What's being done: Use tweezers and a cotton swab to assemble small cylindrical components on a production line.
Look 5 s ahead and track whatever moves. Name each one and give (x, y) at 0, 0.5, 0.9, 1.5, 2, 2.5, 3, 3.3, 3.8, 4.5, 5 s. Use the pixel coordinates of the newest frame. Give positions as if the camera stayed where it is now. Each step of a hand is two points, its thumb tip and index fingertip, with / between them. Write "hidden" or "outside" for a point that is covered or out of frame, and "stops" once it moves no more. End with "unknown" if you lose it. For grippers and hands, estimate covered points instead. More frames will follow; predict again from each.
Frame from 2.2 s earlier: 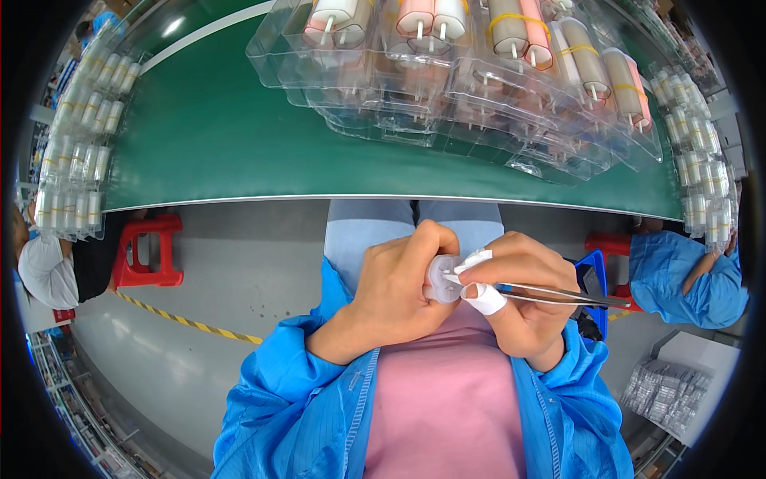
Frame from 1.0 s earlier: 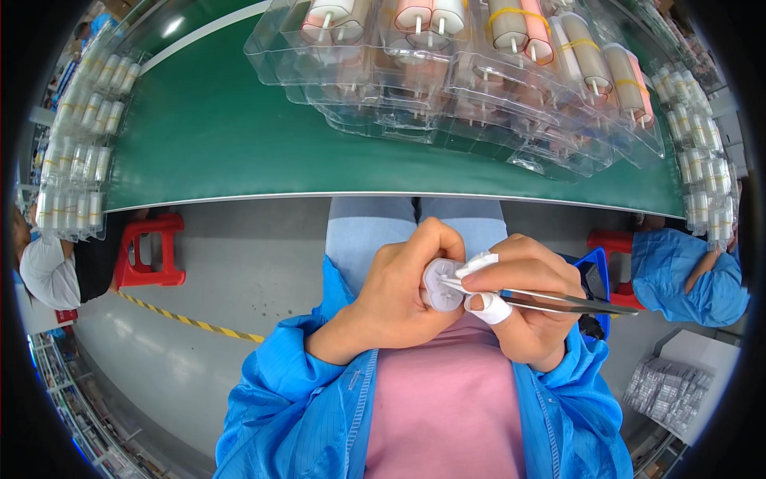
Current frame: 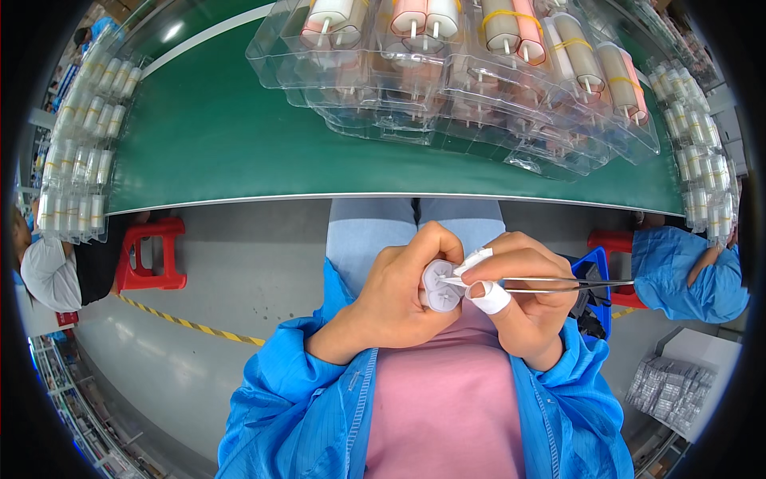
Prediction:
white-tipped metal tweezers: (539, 284) (538, 298) (549, 316) (542, 307) (538, 318) (530, 339) (541, 274) (545, 286) (551, 283) (537, 302) (536, 307)
three-cylinder bundle with white cap: (442, 285) (444, 285) (442, 288) (442, 282) (444, 284) (442, 282) (435, 279) (438, 284) (453, 268) (443, 276) (441, 274)
left hand: (459, 294)/(455, 263) (466, 292)/(454, 261) (463, 295)/(453, 263) (470, 291)/(454, 260) (466, 284)/(453, 260) (459, 288)/(450, 256) (456, 286)/(447, 255) (461, 291)/(450, 258) (477, 285)/(473, 239) (470, 283)/(457, 262) (466, 278)/(453, 257)
right hand: (466, 289)/(467, 272) (459, 299)/(462, 280) (465, 307)/(478, 284) (456, 310)/(465, 284) (457, 306)/(463, 288) (456, 316)/(468, 288) (492, 289)/(499, 243) (484, 294)/(494, 260) (488, 289)/(495, 262) (458, 313)/(470, 288) (456, 308)/(468, 287)

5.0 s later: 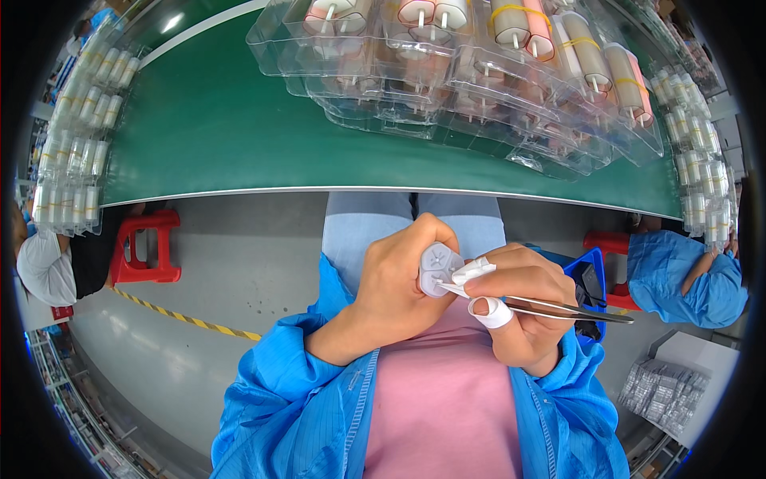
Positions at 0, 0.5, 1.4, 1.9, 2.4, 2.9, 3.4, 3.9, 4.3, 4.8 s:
white-tipped metal tweezers: (536, 307) (532, 306) (532, 301) (532, 292) (530, 300) (530, 296) (563, 276) (555, 269) (551, 266) (561, 255)
three-cylinder bundle with white cap: (439, 271) (439, 269) (438, 269) (436, 269) (437, 269) (439, 266) (437, 263) (433, 261) (429, 258) (456, 254)
left hand: (465, 275)/(452, 254) (462, 274)/(450, 252) (461, 275)/(448, 254) (457, 274)/(446, 253) (459, 275)/(446, 254) (453, 262)/(442, 245) (469, 275)/(452, 255) (474, 281)/(452, 260) (476, 294)/(459, 270) (473, 275)/(469, 220)
right hand: (455, 306)/(468, 284) (450, 302)/(463, 282) (453, 299)/(462, 280) (457, 293)/(463, 275) (453, 298)/(461, 282) (454, 290)/(457, 277) (499, 276)/(510, 253) (492, 273)/(500, 252) (489, 270)/(492, 248) (515, 257)/(516, 237)

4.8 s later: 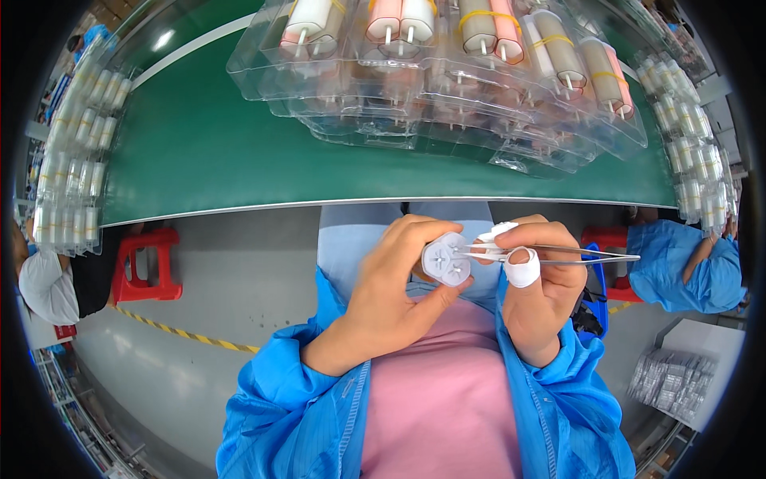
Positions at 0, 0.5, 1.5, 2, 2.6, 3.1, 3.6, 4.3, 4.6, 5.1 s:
white-tipped metal tweezers: (547, 255) (538, 277) (541, 280) (544, 284) (539, 284) (539, 283) (651, 219) (622, 162) (624, 161) (641, 175)
three-cylinder bundle with white cap: (444, 260) (436, 273) (448, 275) (432, 267) (435, 268) (440, 268) (305, 245) (570, 10) stops
left hand: (463, 280)/(455, 226) (454, 273)/(443, 252) (428, 267)/(431, 242) (439, 271)/(438, 245) (442, 272)/(441, 247) (422, 270)/(431, 242) (372, 262)/(341, 177) (558, 3)/outside outside outside
right hand: (501, 260)/(500, 240) (479, 283)/(486, 262) (469, 278)/(474, 262) (474, 291)/(480, 269) (467, 289)/(474, 269) (465, 285)/(468, 271) (644, 202)/(634, 197) (621, 146)/(598, 142) (626, 152)/(602, 141) (634, 165)/(630, 163)

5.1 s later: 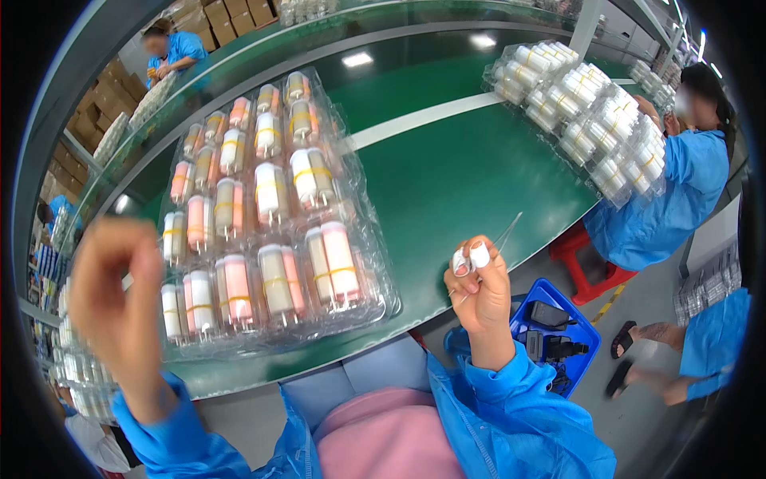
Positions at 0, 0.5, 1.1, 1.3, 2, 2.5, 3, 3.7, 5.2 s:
white-tipped metal tweezers: (491, 251) (487, 324) (492, 349) (493, 357) (406, 394) (390, 410) (479, 285) (483, 268) (336, 423)
three-cylinder bundle with white cap: (182, 181) (182, 181) (182, 181) (182, 181) (182, 181) (182, 181) (189, 176) (136, 177) (321, 412)
left hand: (165, 257)/(161, 250) (448, 366)/(443, 355) (456, 398)/(444, 409) (459, 405)/(452, 382) outside unknown
right hand: (478, 247)/(471, 249) (450, 336)/(450, 332) (478, 349)/(459, 354) (461, 340)/(452, 338) (375, 373)/(363, 388) (404, 416)/(358, 385) (454, 282)/(461, 272) (458, 266)/(461, 260) (319, 435)/(308, 416)

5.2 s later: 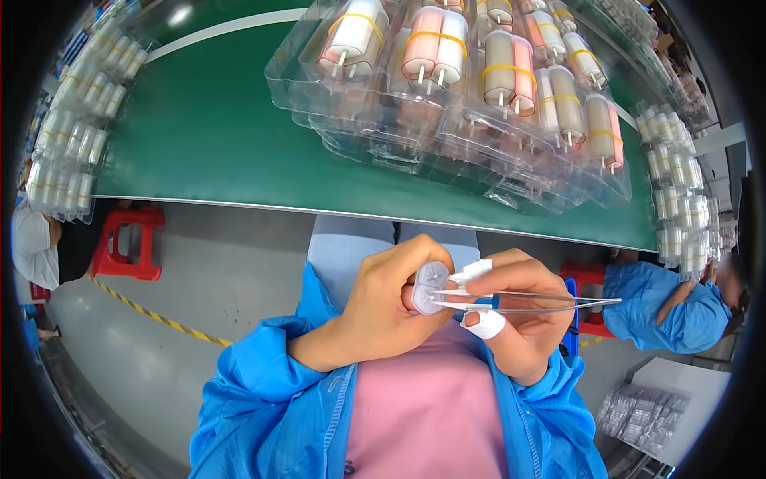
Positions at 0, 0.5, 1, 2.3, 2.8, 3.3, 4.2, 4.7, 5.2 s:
white-tipped metal tweezers: (524, 302) (519, 306) (519, 306) (522, 305) (513, 323) (509, 335) (505, 337) (507, 332) (518, 309)
three-cylinder bundle with white cap: (427, 289) (427, 290) (428, 291) (422, 294) (419, 296) (420, 295) (418, 295) (418, 298) (419, 302)
left hand: (458, 304)/(445, 276) (454, 308)/(442, 275) (452, 302)/(442, 275) (443, 310)/(442, 286) (443, 314)/(438, 290) (451, 304)/(437, 282) (446, 300)/(433, 281) (440, 298)/(432, 284) (445, 306)/(436, 288)
right hand: (461, 318)/(475, 283) (454, 317)/(464, 290) (456, 313)/(464, 291) (455, 320)/(468, 289) (444, 327)/(450, 301) (434, 331)/(444, 307) (432, 331)/(438, 312) (435, 328)/(443, 312) (455, 315)/(469, 287)

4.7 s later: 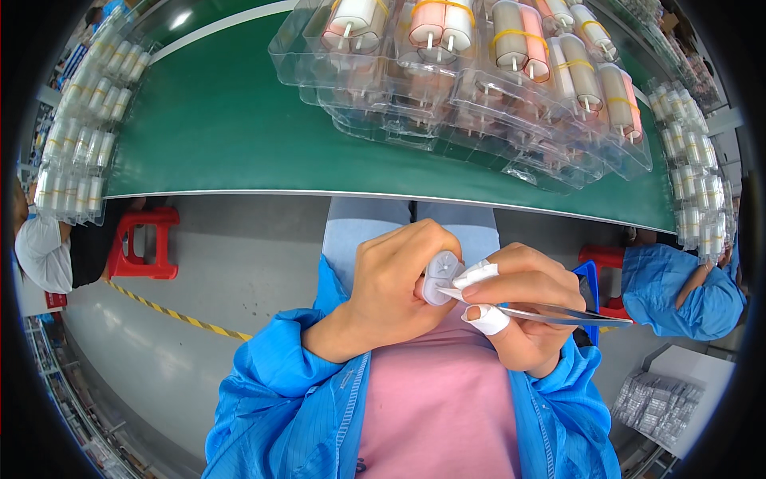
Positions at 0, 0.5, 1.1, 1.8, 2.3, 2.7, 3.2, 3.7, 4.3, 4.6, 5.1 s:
white-tipped metal tweezers: (534, 311) (545, 286) (540, 285) (538, 297) (553, 253) (537, 282) (532, 294) (540, 281) (535, 295) stops
left hand: (462, 279)/(453, 264) (468, 287)/(458, 268) (466, 285)/(457, 267) (461, 276)/(454, 262) (464, 276)/(452, 258) (463, 282)/(452, 261) (465, 273)/(450, 255) (478, 282)/(460, 236) (462, 282)/(462, 250) stops
right hand: (459, 310)/(467, 292) (479, 295)/(494, 264) (470, 291)/(480, 268) (467, 289)/(470, 271) (487, 269)/(494, 237) (466, 289)/(473, 260) (460, 294)/(463, 269) (472, 285)/(483, 254) (462, 296)/(470, 272) stops

